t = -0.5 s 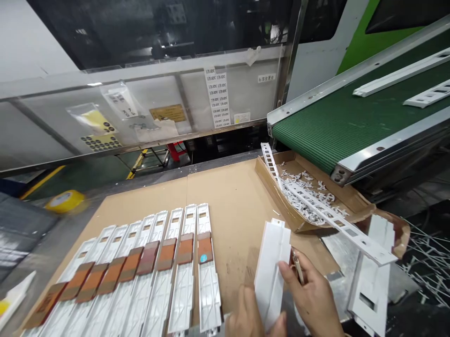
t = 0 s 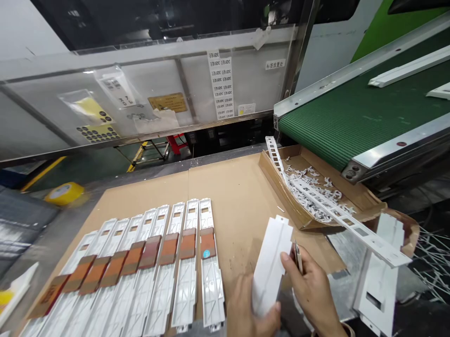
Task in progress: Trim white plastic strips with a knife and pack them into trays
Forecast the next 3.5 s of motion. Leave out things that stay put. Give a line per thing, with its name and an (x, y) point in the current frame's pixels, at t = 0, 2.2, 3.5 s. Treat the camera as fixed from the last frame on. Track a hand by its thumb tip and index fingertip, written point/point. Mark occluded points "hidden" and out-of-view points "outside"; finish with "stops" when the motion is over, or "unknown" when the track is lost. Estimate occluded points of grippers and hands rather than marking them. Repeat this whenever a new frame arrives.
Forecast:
white plastic strip with window: (271, 267) outside outside
red-brown weight block: (49, 295) hidden outside
left hand: (275, 300)/(262, 279) outside outside
right hand: (282, 252)/(281, 246) (13, 309)/(27, 284) outside

